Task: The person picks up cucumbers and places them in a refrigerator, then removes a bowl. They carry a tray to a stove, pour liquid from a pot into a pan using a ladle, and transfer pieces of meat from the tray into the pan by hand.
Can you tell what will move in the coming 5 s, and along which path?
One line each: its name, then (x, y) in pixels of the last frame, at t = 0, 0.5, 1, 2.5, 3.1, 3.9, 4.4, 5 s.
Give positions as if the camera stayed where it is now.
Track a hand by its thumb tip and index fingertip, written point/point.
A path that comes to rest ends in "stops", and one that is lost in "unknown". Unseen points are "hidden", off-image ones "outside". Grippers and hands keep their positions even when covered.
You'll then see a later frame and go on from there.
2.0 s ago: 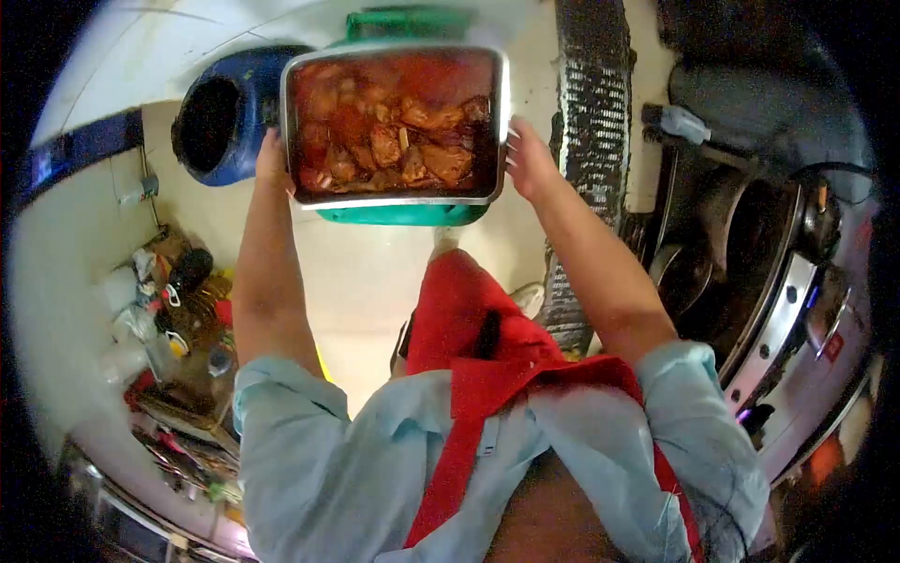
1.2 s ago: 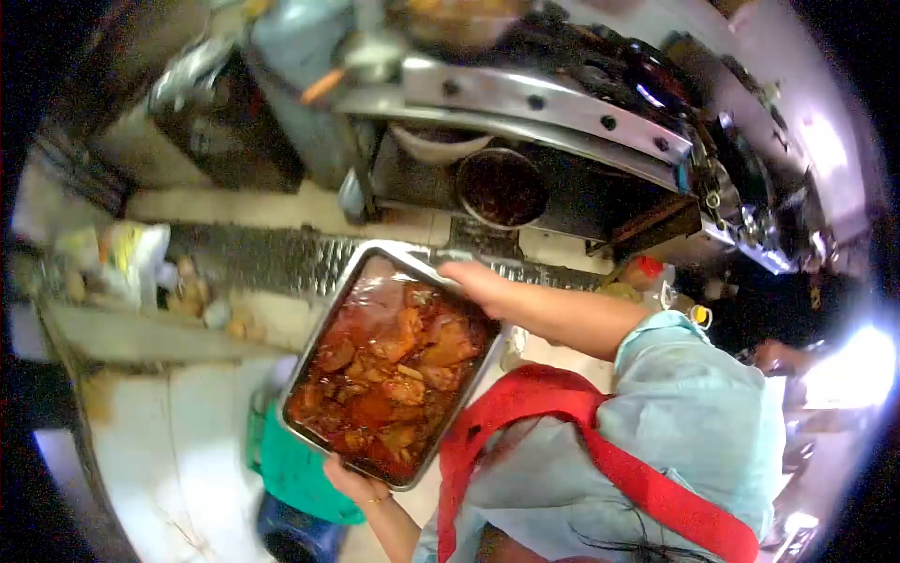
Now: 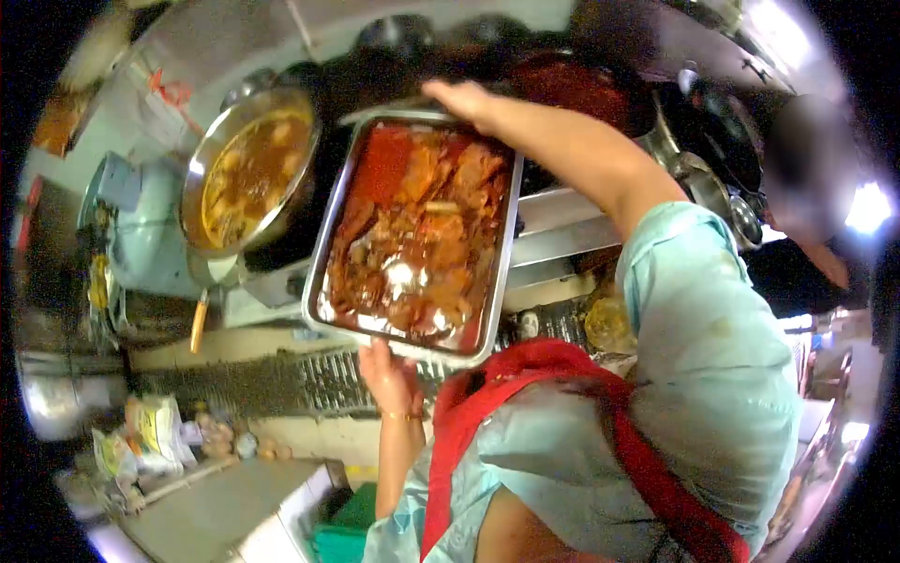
rectangular metal tray: (418, 235) (418, 209) (419, 210) (421, 203) (413, 207) (417, 201) (417, 202) (428, 196)
piece of braised meat: (478, 166) (423, 154) (435, 150) (601, 103) hidden hidden hidden hidden
piece of braised meat: hidden hidden hidden hidden hidden (471, 133) (461, 140) (590, 84)
left hand: (376, 338)/(380, 330) (406, 297)/(410, 291) (406, 301)/(410, 291) (402, 294)/(407, 283) (402, 292)/(411, 284) (404, 294)/(412, 286) (403, 291)/(412, 283) (403, 295)/(414, 290)
right hand: (424, 90)/(442, 103) (433, 142)/(395, 132) (457, 140)/(441, 122) (597, 102)/(587, 82) (482, 146)/(471, 127) (494, 106)/(484, 92) (467, 128)/(453, 105) (581, 72)/(576, 60)

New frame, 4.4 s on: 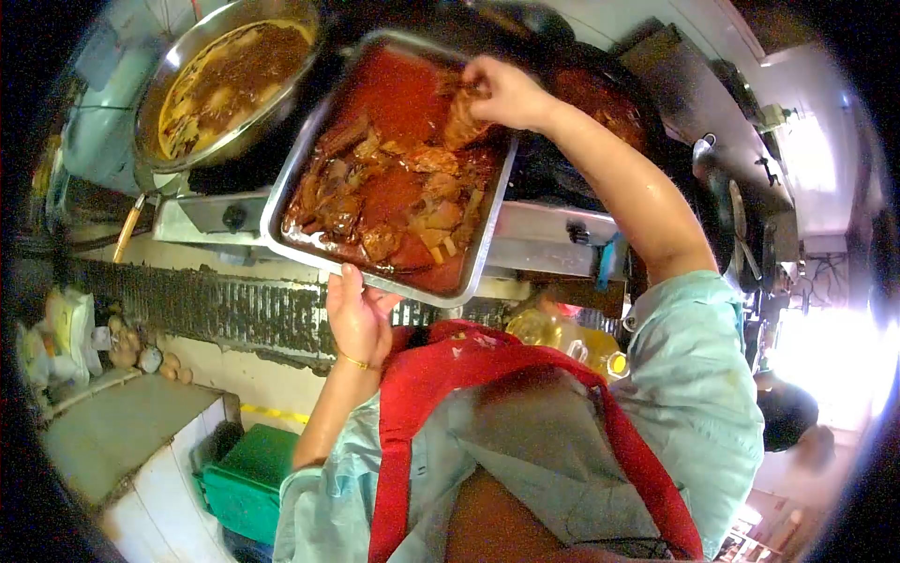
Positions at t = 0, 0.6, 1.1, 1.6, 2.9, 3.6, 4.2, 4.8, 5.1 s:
rectangular metal tray: (394, 167) (409, 163) (398, 162) (381, 170) (383, 171) (386, 168) (388, 166) (379, 174) (369, 180)
piece of braised meat: (465, 118) (617, 116) hidden hidden hidden hidden hidden hidden hidden
small piece of braised meat: hidden (451, 67) (451, 67) (385, 71) hidden hidden hidden hidden hidden
piece of braised meat: (345, 135) (345, 135) (345, 135) (345, 135) (341, 134) (378, 102) (596, 99) hidden hidden
left hand: (349, 263)/(360, 255) (347, 266)/(360, 262) (350, 264)/(359, 264) (347, 260)/(357, 263) (357, 257)/(356, 243) (356, 251)/(358, 235) (354, 250)/(360, 241) stops
right hand: (477, 108)/(473, 79) (614, 101)/(614, 88) (451, 72)/(449, 61) (424, 67)/(422, 59) (364, 137)/(355, 110) (387, 116)/(397, 89) (601, 90)/(607, 76) (388, 128)/(372, 112) (328, 153)/(322, 144)

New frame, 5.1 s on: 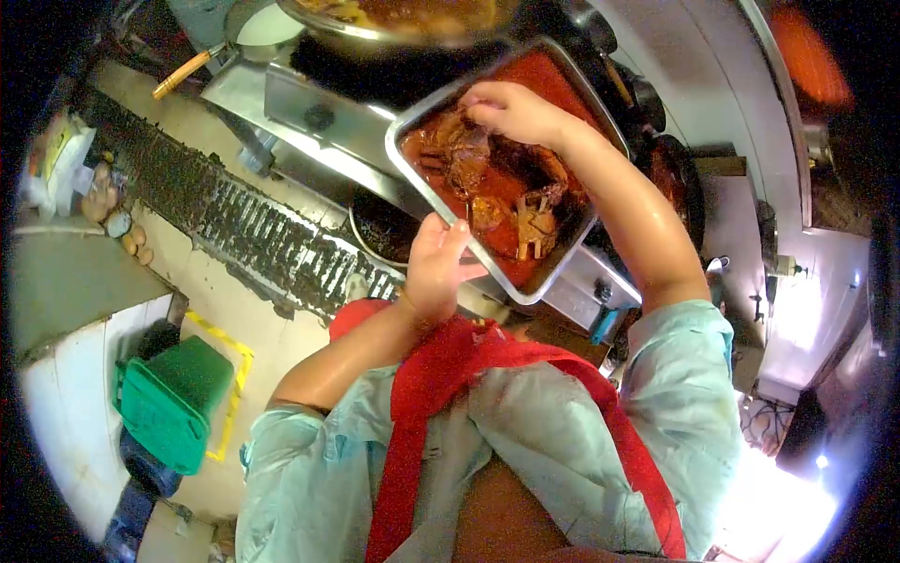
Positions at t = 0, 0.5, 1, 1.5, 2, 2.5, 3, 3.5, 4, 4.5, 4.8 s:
rectangular metal tray: (508, 165) (513, 164) (516, 164) (518, 161) (526, 157) (526, 156) (539, 156) (551, 159) (544, 158) (554, 165) (547, 166)
piece of braised meat: (456, 138) (485, 130) (523, 116) hidden hidden hidden hidden hidden hidden hidden hidden
slab of braised ribs: hidden hidden (491, 169) (507, 157) (499, 171) (487, 165) (638, 150) (673, 215) (687, 228) stops
piece of braised meat: hidden hidden hidden hidden hidden hidden hidden hidden (565, 160) (680, 191) hidden
left hand: (463, 223)/(469, 215) (463, 221)/(472, 214) (465, 224)/(472, 215) (466, 222)/(471, 212) (469, 220)/(475, 209) (471, 220)/(476, 209) (475, 221)/(475, 216) (487, 220)/(485, 203) (484, 216)/(483, 206) (484, 212)/(485, 211) (483, 213)/(482, 217)
right hand: (471, 116)/(464, 104) (506, 108)/(509, 109) (553, 102)/(552, 105) (534, 154)/(529, 153) (517, 162)/(512, 161) (513, 157)/(507, 152) (661, 157)/(657, 154) (693, 223)/(697, 220) (580, 192)/(575, 166) (683, 196)/(688, 192) (667, 202)/(677, 187)

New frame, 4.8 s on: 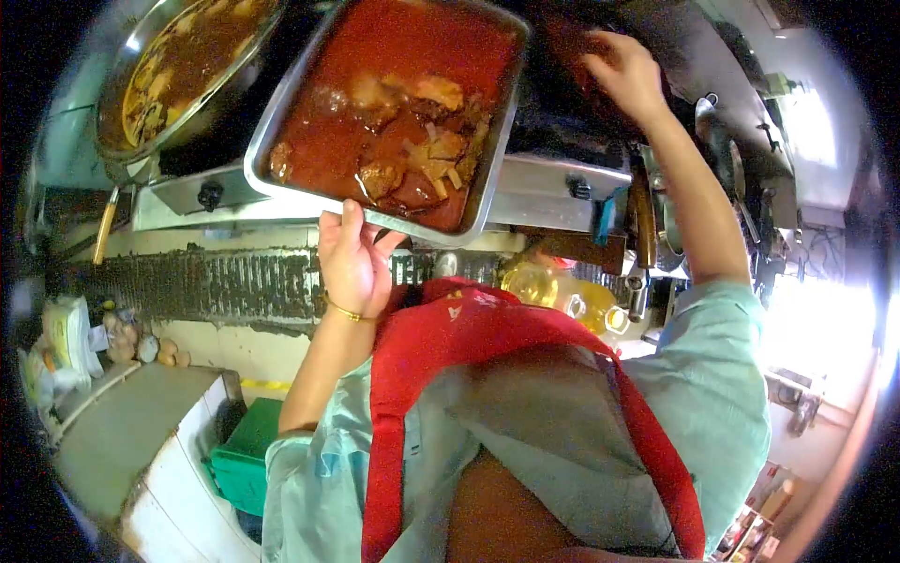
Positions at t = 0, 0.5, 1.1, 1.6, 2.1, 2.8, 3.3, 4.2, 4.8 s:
rectangular metal tray: (392, 111) (385, 113) (416, 94) (421, 93) (414, 94) (382, 111) (371, 117) (391, 113) (384, 112)
braised meat with protruding bones: (439, 158) (438, 123) (604, 90) (615, 48) (609, 67) hidden hidden hidden hidden
piece of braised meat: (437, 93) (437, 93) (437, 93) (437, 93) (437, 93) (437, 93) (432, 63) (584, 58) hidden
dark piece of braised meat: hidden hidden (469, 149) (469, 149) (469, 149) (469, 149) (469, 149) (469, 149) (452, 112)
right hand: (585, 61)/(591, 39) (456, 103)/(455, 99) (628, 98)/(634, 89) (643, 45)/(645, 45) (635, 74)/(641, 75) (491, 89)/(480, 66) (452, 68)/(449, 46) (596, 76)/(600, 56) (481, 121)/(460, 84)

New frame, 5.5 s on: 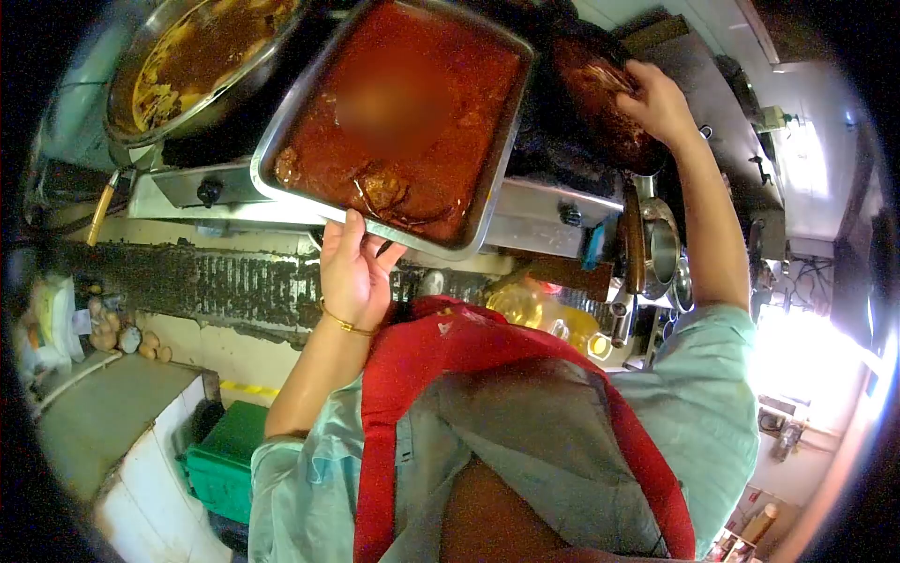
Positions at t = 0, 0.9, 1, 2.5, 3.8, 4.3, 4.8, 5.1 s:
rectangular metal tray: (397, 120) (381, 128) (379, 128) (387, 124) (389, 124) (380, 130) stops
piece of braised meat: hidden (394, 94) (367, 109) hidden hidden hidden hidden hidden
round chunk of braised meat: (384, 184) (384, 184) (384, 184) (384, 184) (384, 184) (385, 197) (569, 75) (594, 87)
right hand: (620, 96)/(624, 65) (391, 124)/(395, 72) (385, 138)/(370, 85) (434, 119)/(423, 103) (499, 113)/(496, 95) (406, 191)/(365, 172) (573, 88)/(564, 58) (595, 92)/(591, 64)

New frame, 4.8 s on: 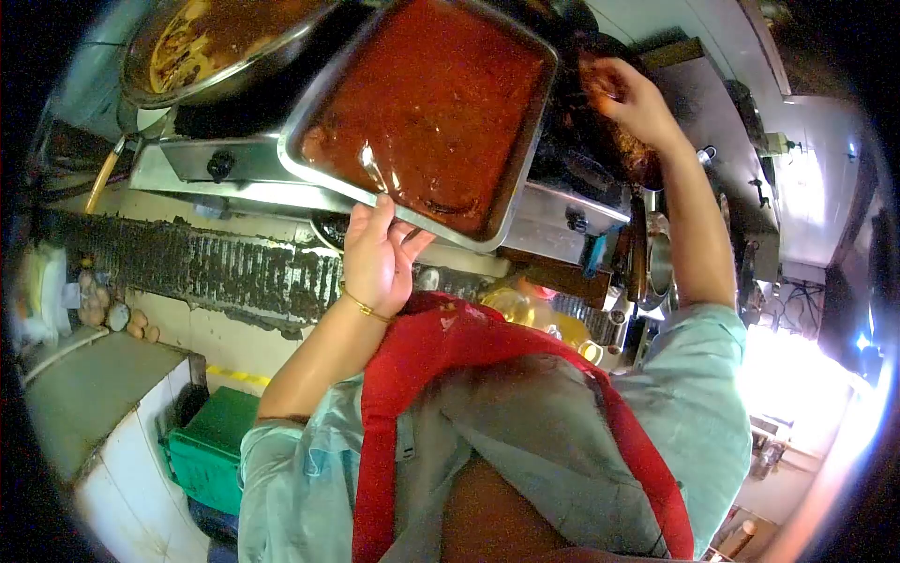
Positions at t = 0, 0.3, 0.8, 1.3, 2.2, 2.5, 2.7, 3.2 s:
rectangular metal tray: (422, 115) (416, 116) (416, 111) (456, 103) (457, 100) (460, 99) (454, 102) (454, 146)
round chunk of braised meat: (596, 87) (618, 101) hidden hidden hidden hidden hidden hidden
small chunk of braised meat: (315, 142) (315, 142) (333, 122) (644, 116) hidden hidden hidden hidden
left hand: (384, 197)/(394, 190) (383, 197)/(389, 180) (384, 201)/(389, 186) (407, 181)/(422, 178) (403, 185)/(419, 184) (408, 184)/(425, 181) (407, 197)/(419, 191) (425, 249)/(425, 229)
right hand: (599, 101)/(593, 71) (618, 106)/(617, 80) (360, 134)/(356, 128) (645, 120)/(647, 107) (659, 152)/(649, 139) (655, 156)/(647, 144) (659, 152)/(656, 147) (680, 149)/(688, 142)

